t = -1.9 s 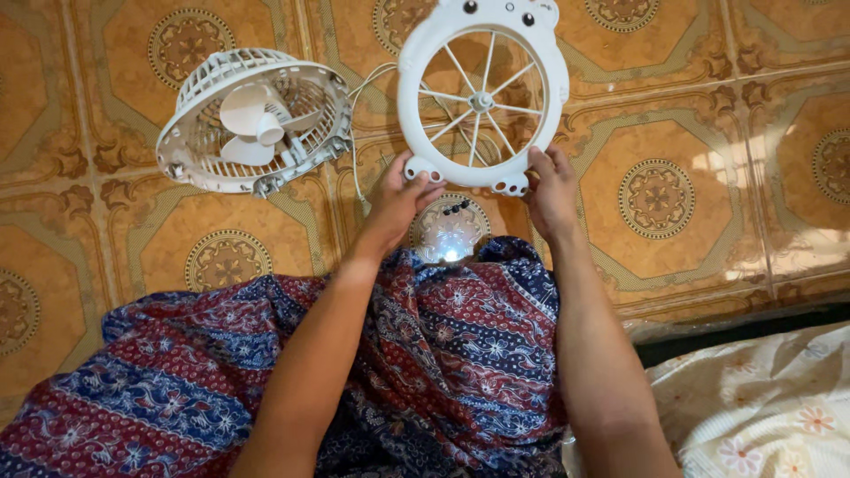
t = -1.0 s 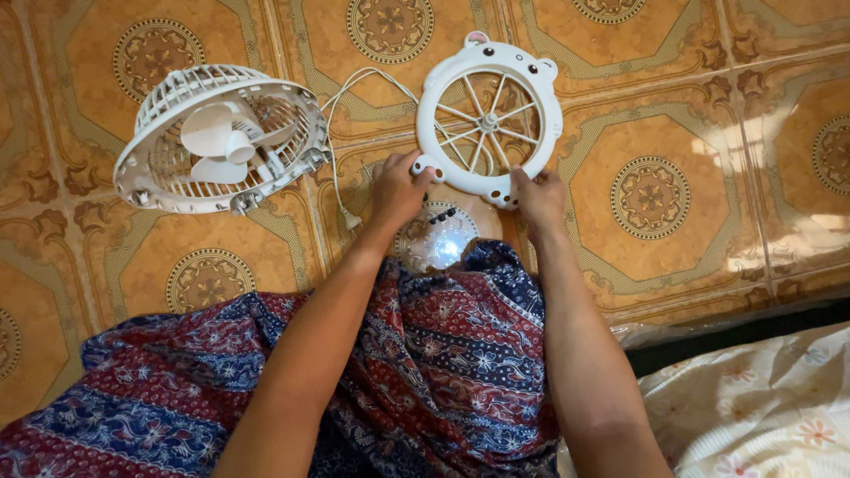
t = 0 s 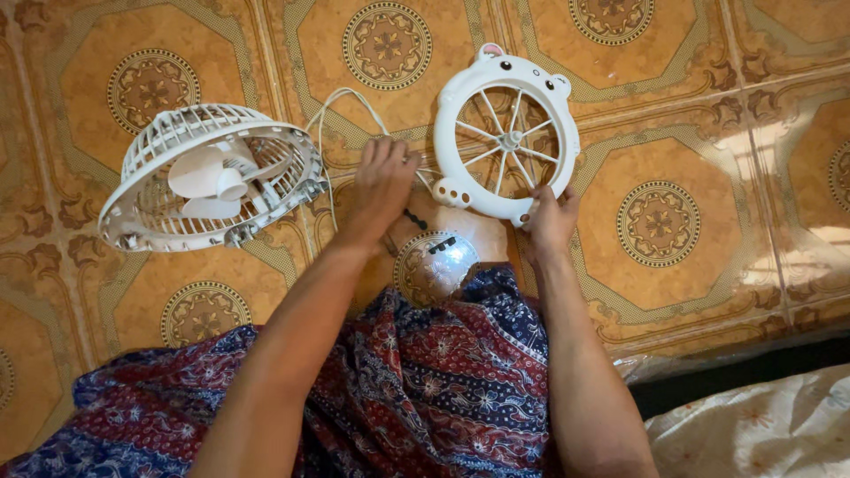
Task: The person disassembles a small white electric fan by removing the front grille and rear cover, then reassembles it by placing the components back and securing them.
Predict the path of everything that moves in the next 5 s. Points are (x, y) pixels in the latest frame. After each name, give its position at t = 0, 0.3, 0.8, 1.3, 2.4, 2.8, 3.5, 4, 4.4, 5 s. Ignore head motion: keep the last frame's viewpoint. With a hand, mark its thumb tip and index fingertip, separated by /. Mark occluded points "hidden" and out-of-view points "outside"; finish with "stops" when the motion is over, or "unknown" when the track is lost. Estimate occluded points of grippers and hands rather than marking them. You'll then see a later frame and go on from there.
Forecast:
white bear-face front grille: (507, 141) (505, 142) (494, 142) (479, 143) stops
white fan body with blades: (212, 179) (212, 179) (212, 179) (212, 179) (229, 202) (241, 221) (218, 249) (226, 250) (249, 244) (255, 233)
white power cord with plug: (372, 117) (354, 115) (367, 139) (378, 192) stops
left hand: (410, 165)/(413, 155) (400, 170)/(384, 149) (382, 191)/(385, 172) (243, 235)/(224, 237) (167, 236)/(175, 223) (187, 243)/(199, 236) (235, 241)/(144, 244) (255, 253)/(154, 247) (214, 247)/(162, 254) (204, 271)/(182, 251)
right hand: (540, 190)/(557, 179) (537, 191)/(562, 178) (526, 189)/(569, 182) (394, 182)/(405, 148) (336, 170)/(335, 168) (331, 186)/(330, 183) (261, 224)/(283, 167) (259, 241)/(269, 207) (269, 262)/(300, 253) (331, 216)/(333, 196)

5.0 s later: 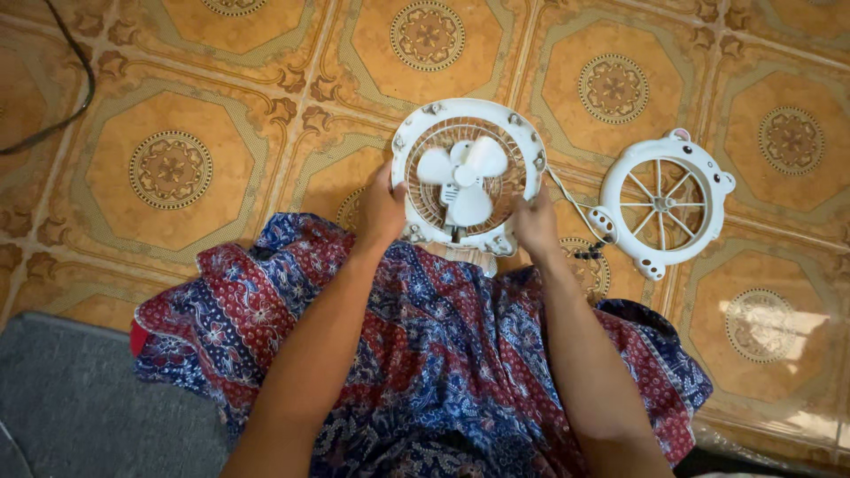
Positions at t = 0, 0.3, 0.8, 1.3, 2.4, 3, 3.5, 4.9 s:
white bear-face front grille: (661, 203) (661, 203) (661, 203) (661, 203) (676, 226) (694, 221) (681, 176) (594, 169)
white fan body with blades: (466, 175) (470, 171) (472, 172) (523, 181) stops
black three-stud insert: (598, 246) (598, 246) (598, 246) hidden hidden hidden hidden (616, 277)
left hand: (405, 181)/(396, 156) (401, 175)/(394, 155) (415, 178)/(390, 146) (540, 226)/(545, 186) (633, 259)/(626, 251) (624, 254)/(627, 235) (665, 271)/(676, 231) (600, 264)/(622, 232)
right hand: (515, 196)/(521, 180) (518, 190)/(523, 177) (523, 192)/(544, 182) (549, 243)/(570, 207) (677, 270)/(715, 284) (711, 266)/(753, 276) (723, 234)/(777, 222) (606, 294)/(605, 282)

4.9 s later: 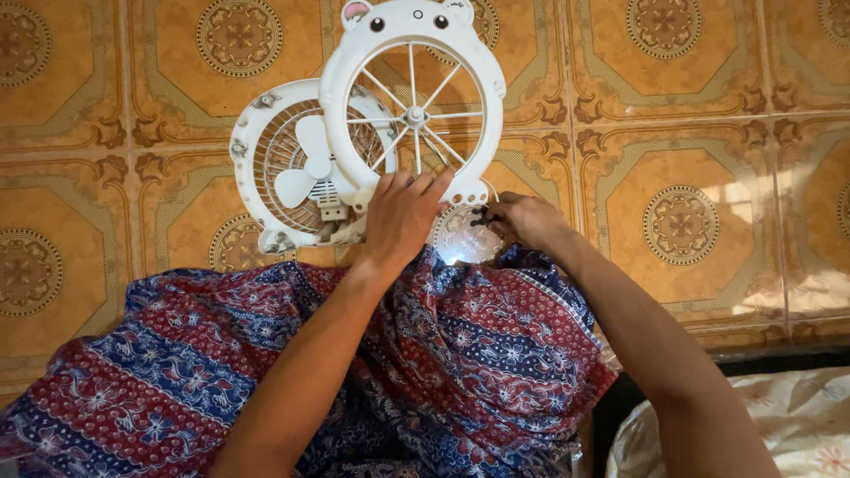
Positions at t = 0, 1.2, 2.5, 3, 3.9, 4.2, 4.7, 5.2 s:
white bear-face front grille: (414, 117) (365, 105) (328, 125) (350, 110) (353, 110) (355, 109) (343, 104) (330, 93)
black three-stud insert: (486, 210) (440, 153) (430, 130) (351, 206) (338, 215) (338, 212) (340, 208) (341, 203)
left hand: (447, 206)/(450, 169) (328, 178)/(342, 156) (274, 183)/(295, 169) (289, 174)/(304, 145) (294, 172)/(308, 143) (295, 174)/(309, 145) (282, 174)/(301, 143) (277, 176)/(293, 146)
right hand: (493, 228)/(491, 217) (450, 147)/(440, 148) (431, 124)/(441, 122) (352, 211)/(364, 198) (353, 205)/(359, 199) (352, 205)/(360, 198) (363, 194)/(373, 195) (362, 198)/(369, 185)

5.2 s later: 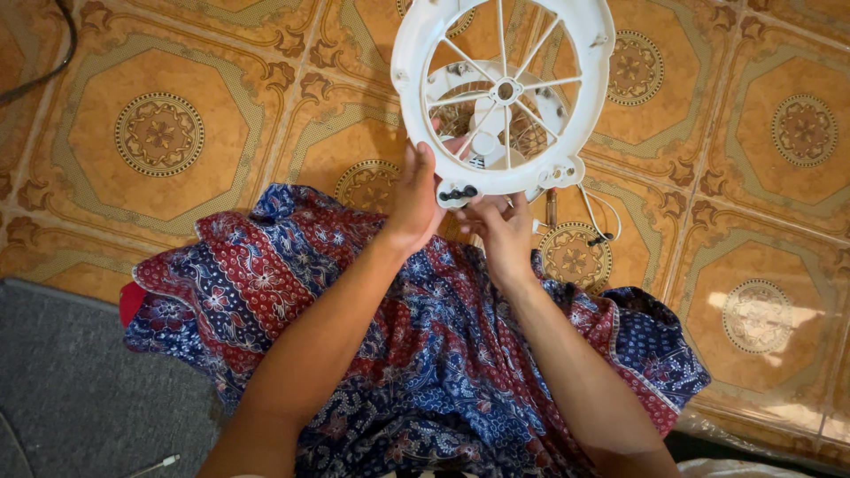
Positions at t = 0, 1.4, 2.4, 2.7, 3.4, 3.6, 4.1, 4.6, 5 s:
white bear-face front grille: (506, 90) (528, 101) (536, 106) (531, 104) (530, 109) (532, 111) (525, 94) (530, 106) (528, 99)
left hand: (418, 145)/(434, 122) (459, 196)/(444, 150) (457, 194)/(454, 173) (458, 194)/(452, 180) (462, 191)/(456, 176) (464, 190)/(459, 174) (456, 192)/(457, 173) (456, 195)/(456, 177) (450, 191)/(450, 176)
right hand: (479, 198)/(487, 188) (472, 197)/(472, 191) (481, 192)/(477, 194) (479, 191)/(473, 196) (479, 190)/(476, 197) (480, 190)/(475, 193) (474, 189)/(476, 189) (471, 195)/(471, 200) (471, 189)/(472, 186)

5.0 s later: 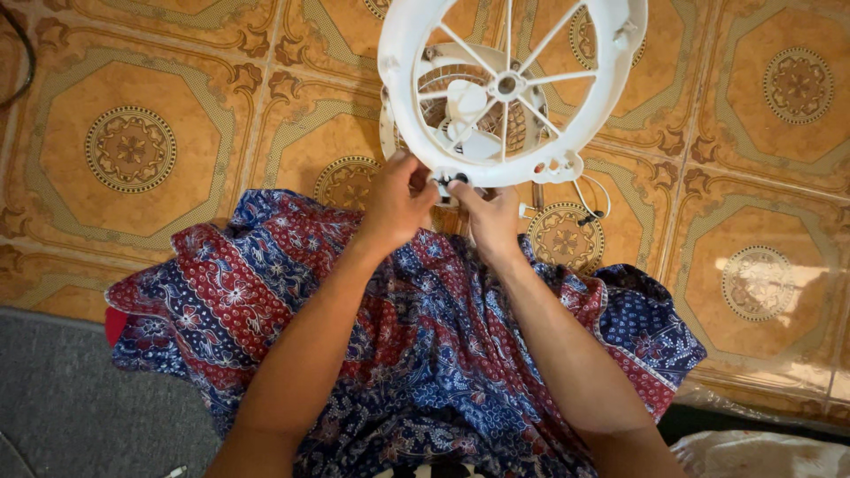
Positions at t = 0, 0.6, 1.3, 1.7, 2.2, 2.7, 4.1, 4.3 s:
white bear-face front grille: (506, 85) (475, 65) (476, 65) (566, 92) (585, 103) (584, 105) (559, 88) (538, 82)
black three-stud insert: (452, 179) (402, 157) (407, 167) (484, 187) (503, 192) (503, 192) (484, 183) (465, 181)
black three-stud insert: (591, 218) (591, 218) (591, 218) (591, 218) (594, 230) (614, 215) (611, 203) (579, 194)
left hand: (435, 185)/(434, 170) (427, 168)/(423, 150) (472, 172)/(476, 154) (553, 200)/(553, 182) (567, 206)/(572, 200) (568, 205)/(569, 189) (552, 193)/(549, 171) (533, 189)/(530, 165)
right hand: (457, 182)/(458, 179) (503, 168)/(494, 163) (541, 197)/(547, 183) (615, 230)/(611, 222) (605, 241)/(607, 229) (622, 217)/(617, 211) (645, 207)/(640, 203) (602, 200)/(603, 195)

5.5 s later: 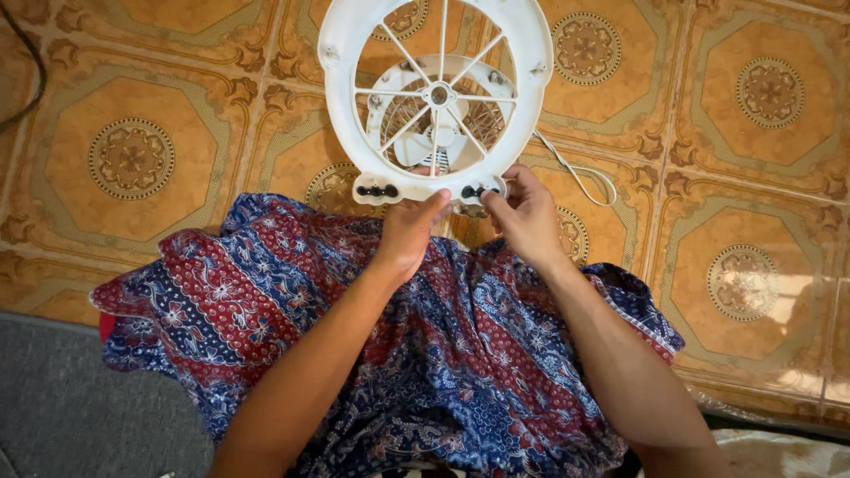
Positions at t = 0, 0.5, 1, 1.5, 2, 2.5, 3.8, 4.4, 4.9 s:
white bear-face front grille: (438, 94) (439, 102) (435, 107) (429, 91) (433, 91) (436, 92) (442, 100) (463, 108) (463, 99)
black three-stud insert: (377, 191) (377, 192) (377, 192) (372, 184) (374, 184) (378, 188) (382, 191) (393, 184) (405, 173)
left hand: (443, 194)/(439, 175) (444, 196)/(441, 179) (443, 195)/(441, 179) (439, 184)/(436, 166) (442, 186)/(438, 169) (446, 190)/(442, 172) (450, 195)/(451, 180) (448, 194)/(441, 218) (518, 188)/(489, 132)
right hand: (486, 194)/(490, 179) (484, 195)/(493, 183) (485, 199)/(494, 193) (495, 191)/(494, 180) (495, 185)/(496, 181) (483, 186)/(496, 181) (475, 188)/(493, 180) (510, 170)/(497, 165) (484, 181)/(493, 156)

